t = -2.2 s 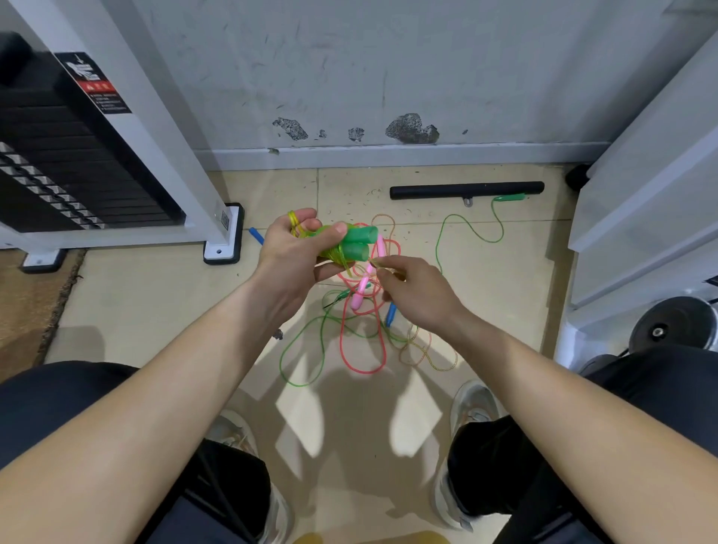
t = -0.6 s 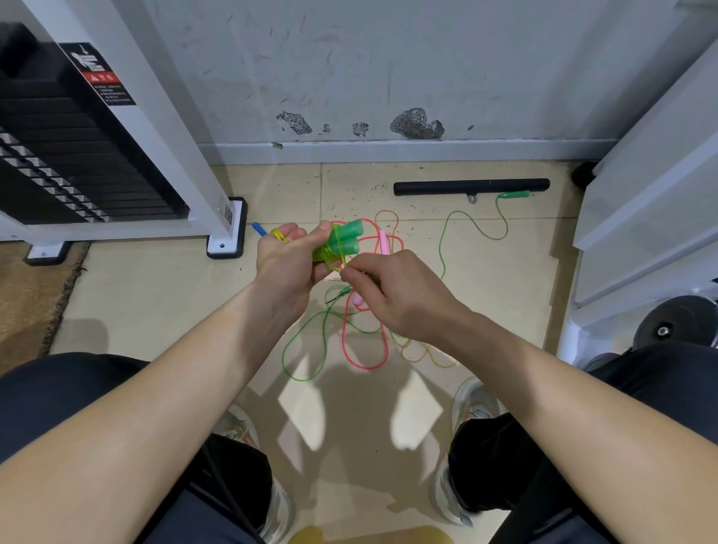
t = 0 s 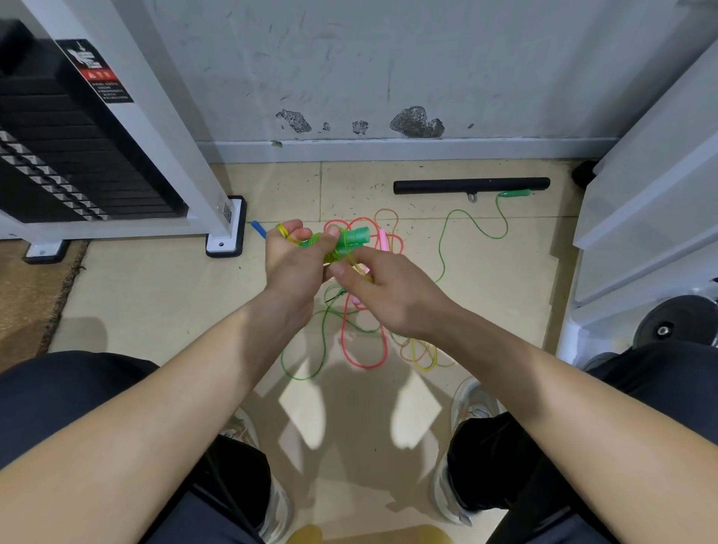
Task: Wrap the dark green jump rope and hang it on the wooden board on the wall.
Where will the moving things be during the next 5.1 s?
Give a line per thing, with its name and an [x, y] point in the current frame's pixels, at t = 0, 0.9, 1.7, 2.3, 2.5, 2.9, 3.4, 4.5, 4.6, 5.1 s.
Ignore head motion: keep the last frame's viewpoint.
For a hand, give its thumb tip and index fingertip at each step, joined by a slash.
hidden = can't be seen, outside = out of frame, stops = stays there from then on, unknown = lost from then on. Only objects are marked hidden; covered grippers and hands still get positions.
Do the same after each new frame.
green-handled jump rope with yellow-green cord: [341, 241] [344, 245] [356, 239] [360, 243] [356, 248] [350, 262] [366, 285] [391, 294] [393, 294] [398, 290]
left hand: [334, 225]/[305, 224] [343, 236]/[325, 232] [359, 218]/[368, 224] [359, 226]/[356, 211] [365, 242]/[356, 210] [366, 272]/[358, 222] [381, 301]/[384, 242] [358, 224]/[382, 241] [358, 223]/[384, 240] [350, 215]/[392, 237]
right hand: [336, 262]/[339, 281] [365, 244]/[365, 252] [378, 236]/[375, 242] [378, 247]/[392, 253] [373, 252]/[373, 257] [377, 275]/[368, 272] [377, 253]/[379, 247] [410, 195]/[407, 230] [421, 181]/[404, 229] [407, 221]/[407, 243]

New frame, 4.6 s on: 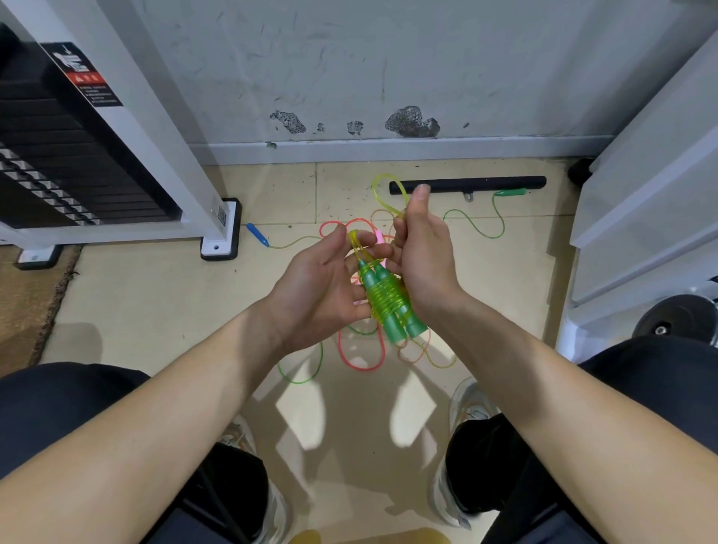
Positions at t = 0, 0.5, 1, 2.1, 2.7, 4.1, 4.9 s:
green-handled jump rope with yellow-green cord: [388, 299] [392, 296] [385, 299] [369, 289] [371, 290] [372, 303] [341, 276]
left hand: [351, 228]/[378, 245] [343, 220]/[386, 242] [357, 256]/[384, 241] [339, 244]/[361, 232] [347, 253]/[360, 240] [357, 251]/[366, 242] [328, 203]/[326, 183]
right hand: [415, 185]/[398, 233] [401, 225]/[401, 248] [397, 207]/[374, 233] [370, 225]/[363, 231] [367, 237]/[357, 244] [369, 235]/[366, 249] [355, 250]/[360, 255]

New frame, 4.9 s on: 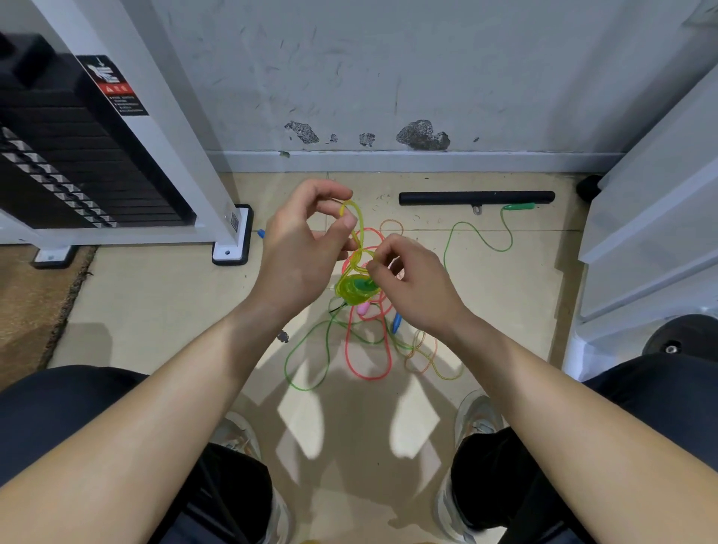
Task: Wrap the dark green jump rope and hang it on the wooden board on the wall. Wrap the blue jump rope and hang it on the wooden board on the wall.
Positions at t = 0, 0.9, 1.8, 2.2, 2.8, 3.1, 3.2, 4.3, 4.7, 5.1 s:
green-handled jump rope with yellow-green cord: [357, 286] [374, 285] outside hidden hidden hidden hidden hidden hidden hidden
left hand: [348, 215]/[347, 196] [394, 259]/[380, 239] outside unknown
right hand: [371, 261]/[375, 266] [377, 221]/[374, 232] outside unknown

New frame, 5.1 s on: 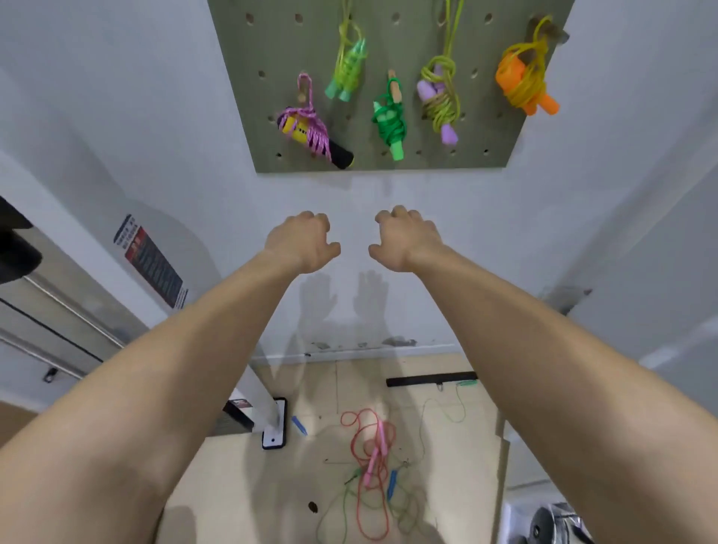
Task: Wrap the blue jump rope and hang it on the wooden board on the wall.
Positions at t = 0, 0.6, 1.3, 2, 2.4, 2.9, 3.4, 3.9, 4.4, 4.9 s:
blue-handled jump rope with tan cord: [392, 485] [392, 485] [392, 485] [392, 486] [391, 477] [330, 471] [363, 496] [358, 490] [352, 461] [349, 491]
left hand: [335, 240]/[323, 225] [348, 408]/[340, 397] [358, 496]/[351, 480] [371, 504]/[370, 501] [373, 503]/[373, 500] [337, 473]/[345, 483] [367, 518]/[373, 511] [371, 516]/[368, 531] [366, 513]/[367, 531] [357, 510]/[360, 503]
right hand: [374, 244]/[383, 220] [375, 407]/[379, 390] [391, 487]/[395, 465] [394, 493]/[394, 495] [386, 484]/[388, 486] [384, 520]/[395, 530] [382, 502]/[383, 520] [389, 502]/[388, 485] [361, 517]/[363, 525] [379, 514]/[380, 532]

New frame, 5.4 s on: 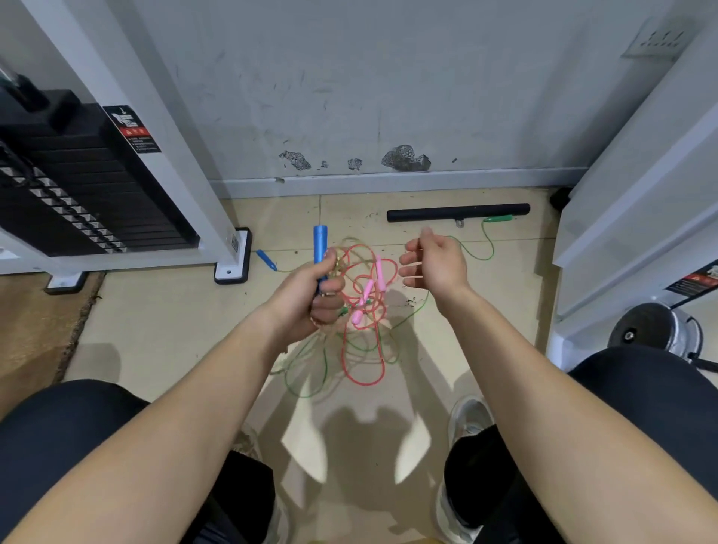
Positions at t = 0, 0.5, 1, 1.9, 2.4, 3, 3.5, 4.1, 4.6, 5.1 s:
blue-handled jump rope with tan cord: [322, 258] [266, 186] [305, 257] [266, 291] [252, 288] [291, 315] [294, 246] [193, 155] [220, 193] [334, 228]
left hand: [337, 254]/[330, 272] [274, 161]/[280, 180] [319, 270]/[318, 261] [275, 285]/[270, 314] [265, 279]/[265, 292] [288, 307]/[286, 315] [296, 237]/[306, 240] [183, 143]/[208, 141] [222, 180]/[233, 189] [356, 245]/[344, 248]
right hand: [421, 237]/[406, 251] [339, 346]/[348, 393] [377, 273]/[395, 287] [412, 290]/[418, 308] [426, 322]/[433, 322] [311, 305]/[309, 301] [300, 245]/[308, 244] [379, 281]/[388, 289] [419, 253]/[427, 268] [361, 249]/[364, 248]

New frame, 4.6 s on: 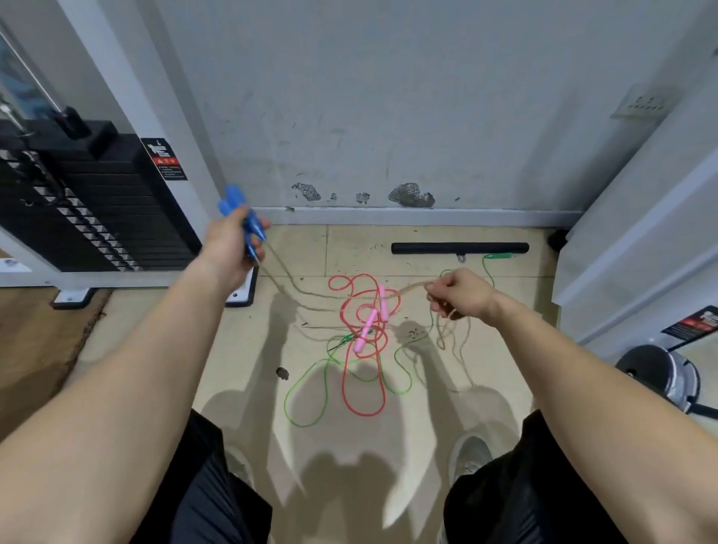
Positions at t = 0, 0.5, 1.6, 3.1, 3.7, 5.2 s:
blue-handled jump rope with tan cord: [245, 222] [349, 259] [275, 231] [349, 277] [347, 307] [339, 288]
left hand: [248, 210]/[257, 219] [369, 276]/[357, 278] [302, 228]/[295, 242] [345, 246]/[335, 244] [382, 260]/[378, 292] [337, 249]/[350, 248]
right hand: [427, 286]/[434, 301] [373, 280]/[377, 280] [445, 313]/[446, 319] [378, 266]/[376, 283] [373, 287]/[378, 274] [371, 276]/[364, 286]

